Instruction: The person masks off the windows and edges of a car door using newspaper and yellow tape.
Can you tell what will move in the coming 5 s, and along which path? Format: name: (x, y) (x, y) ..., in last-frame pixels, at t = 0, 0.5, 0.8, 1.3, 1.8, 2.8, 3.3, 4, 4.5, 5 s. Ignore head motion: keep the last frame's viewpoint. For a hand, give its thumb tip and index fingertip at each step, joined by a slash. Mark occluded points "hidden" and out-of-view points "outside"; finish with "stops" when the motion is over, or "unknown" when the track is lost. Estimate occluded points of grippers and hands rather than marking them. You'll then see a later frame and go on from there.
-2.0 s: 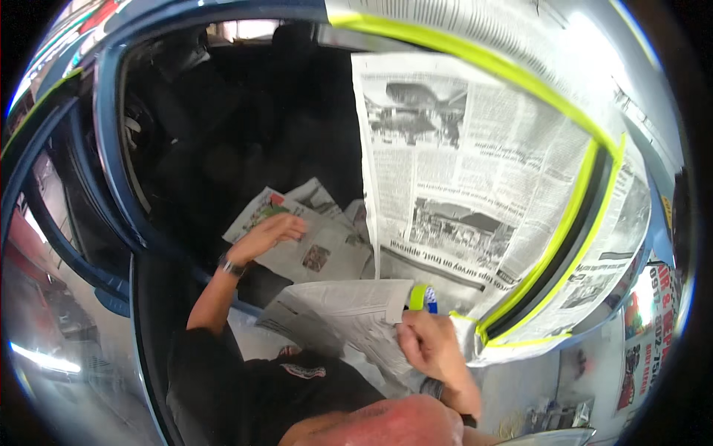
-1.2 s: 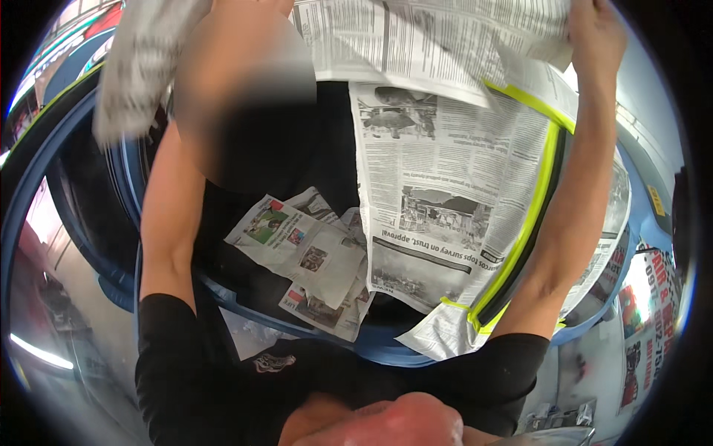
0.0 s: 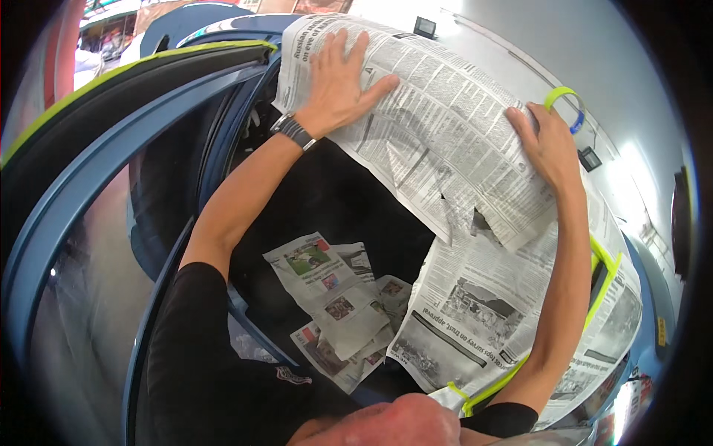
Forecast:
large newspaper sheet with Opinion heading: (423, 134) (419, 149) (435, 151) (411, 132) (406, 114) (419, 106) (436, 99) (458, 91) (435, 82) (429, 73)
roll of yellow masking tape: (564, 109) (543, 94) (529, 85) (507, 72) (499, 88) (478, 124) hidden hidden hidden (584, 92)
left hand: (394, 85)/(365, 36) (392, 65)/(386, 30) (396, 78)/(391, 37) (377, 74)/(366, 35) (403, 34)/(393, 21) (401, 62)/(407, 37) (451, 147)/(467, 96) (432, 31)/outside (420, 32)/(382, 10) (401, 38)/(374, 25)
right hand: (511, 112)/(531, 116) (483, 89)/(503, 111) (487, 87)/(503, 109) (451, 82)/(471, 87) (476, 65)/(495, 83) (447, 145)/(448, 116) unknown

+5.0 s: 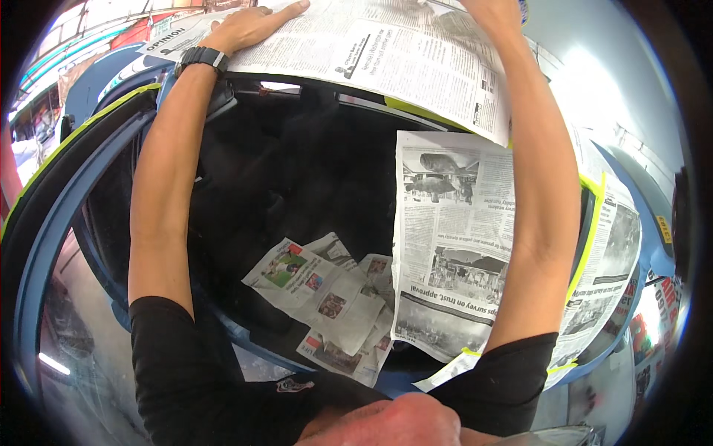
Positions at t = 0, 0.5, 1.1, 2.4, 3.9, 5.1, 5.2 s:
large newspaper sheet with Opinion heading: (340, 42) (330, 46) (315, 47) (329, 65) (291, 61) stops
roll of yellow masking tape: (520, 11) (439, 6) (438, 2) outside outside outside outside
left hand: (296, 16)/(269, 13) (304, 10)/(269, 15) (264, 12)/(244, 7) (326, 69)/(312, 19) (286, 7)/outside (277, 9)/(280, 7) (276, 5)/(279, 4)
right hand: outside (384, 22)/(403, 34) (372, 23)/(398, 30) (317, 7)/(335, 11) outside outside outside

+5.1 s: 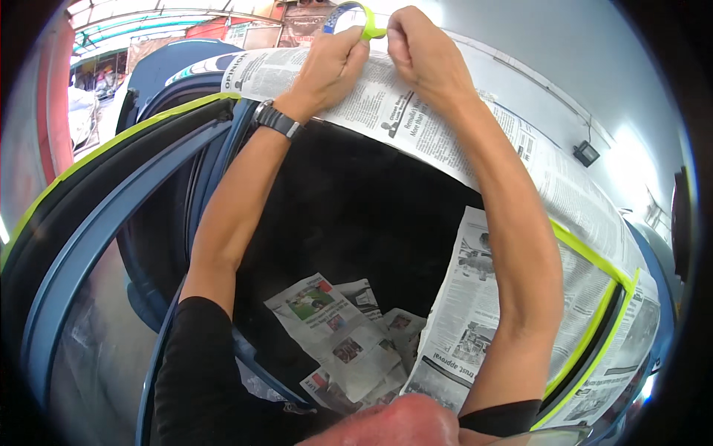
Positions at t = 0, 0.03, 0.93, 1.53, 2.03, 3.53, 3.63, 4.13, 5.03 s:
large newspaper sheet with Opinion heading: (362, 103) (358, 99) (388, 102) (395, 106) (387, 101) (385, 112) stops
roll of yellow masking tape: (350, 22) (347, 18) (316, 32) (314, 31) (294, 21) (333, 392) (332, 392) (335, 377) (310, 339)
short strip of yellow tape: (378, 20) (378, 20) (446, 55) (544, 159) stops
left hand: (364, 47)/(366, 45) (364, 42)/(366, 42) (362, 50)/(339, 37) (360, 47)/(339, 34) (344, 36)/(339, 24) (344, 407)/(346, 401) (345, 407)/(348, 401) (332, 391)/(335, 392) (305, 341)/(319, 349)
right hand: (389, 42)/(398, 36) (389, 34)/(398, 29) (447, 41)/(464, 58) (527, 148)/(549, 151) (565, 141)/(576, 123) (347, 399)/(349, 393) (344, 400)/(346, 394) (350, 386)/(352, 381) (520, 188)/(524, 200)

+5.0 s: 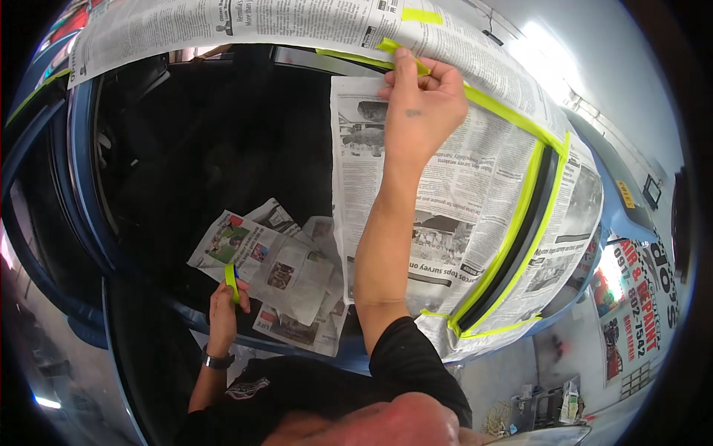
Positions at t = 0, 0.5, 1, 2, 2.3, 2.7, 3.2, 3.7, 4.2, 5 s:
roll of yellow masking tape: (232, 282) (229, 281) (230, 270) (233, 287) (228, 286) (213, 283) (200, 284) (186, 291) (175, 298) (171, 305)
longer strip of yellow tape: (401, 55) (417, 59) (410, 59) stops
short strip of yellow tape: hidden hidden hidden hidden hidden hidden (67, 55) hidden (77, 35) (77, 37)
left hand: (228, 286)/(245, 289) (222, 282)/(241, 283) (252, 291)/(253, 280) (253, 301)/(253, 294) (244, 303)/(246, 298) (220, 297)/(229, 294) (190, 287)/(209, 281) (181, 299)/(197, 290) (174, 307)/(188, 297) (171, 312)/(184, 303)
right hand: (400, 51)/(409, 64) (440, 73)/(448, 101) (244, 284)/(239, 274) (251, 295)/(246, 286) (248, 298)/(244, 285) (234, 282)/(231, 278) (137, 21)/(138, 31) (106, 3)/outside (75, 31)/(84, 19) (63, 55)/(83, 32)

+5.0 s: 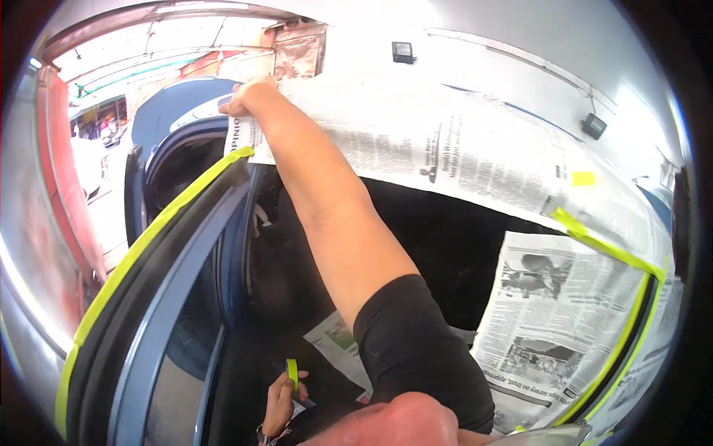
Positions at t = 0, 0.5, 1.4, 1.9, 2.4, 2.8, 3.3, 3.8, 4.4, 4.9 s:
roll of yellow masking tape: (293, 374) (334, 390) (378, 411) (367, 422) (379, 425) (379, 426) (381, 427) (394, 429) (321, 348) (351, 373)
short strip of yellow tape: hidden hidden hidden hidden hidden hidden hidden hidden (601, 329) (528, 112)
left hand: (291, 380)/(307, 376) (328, 393)/(344, 390) (393, 421)/(393, 410) (381, 436)/(382, 423) (391, 441)/(391, 433) (388, 443)/(389, 432) (389, 445)/(391, 435) (390, 438)/(401, 435) (323, 350)/(341, 349) (342, 374)/(362, 373)
right hand: (228, 106)/(248, 90) (385, 73)/(407, 73) (397, 427)/(400, 417) (380, 438)/(380, 432) (395, 438)/(399, 429) (390, 445)/(394, 433) (392, 441)/(396, 434) (405, 435)/(407, 428) (618, 323)/(617, 323) (533, 101)/(547, 109)

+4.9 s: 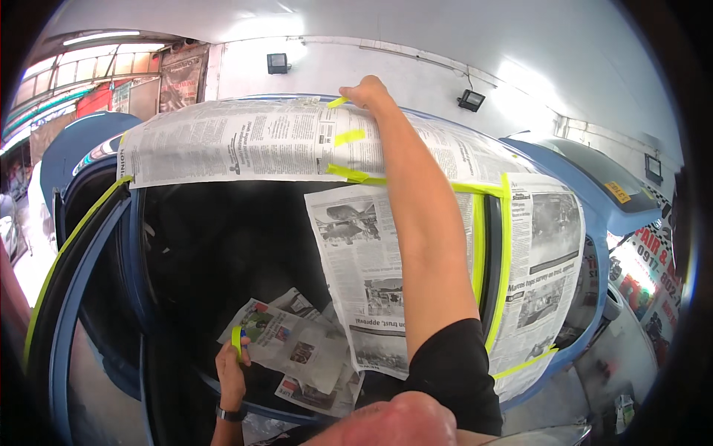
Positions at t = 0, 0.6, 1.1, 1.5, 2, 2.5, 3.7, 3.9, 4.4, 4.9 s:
roll of yellow masking tape: (239, 343) (244, 352) (246, 415) outside outside hidden hidden hidden hidden outside
blue rear car door with taped edge: (136, 379) (136, 379) (136, 379) (136, 379) (136, 379) (136, 379) outside outside outside outside
left hand: (232, 345)/(249, 343) (235, 354)/(252, 352) (238, 418)/(254, 411) outside outside outside unknown
right hand: (338, 91)/(359, 94) (349, 105)/(368, 102) (325, 82)/(335, 85) (315, 88)/(315, 87) unknown

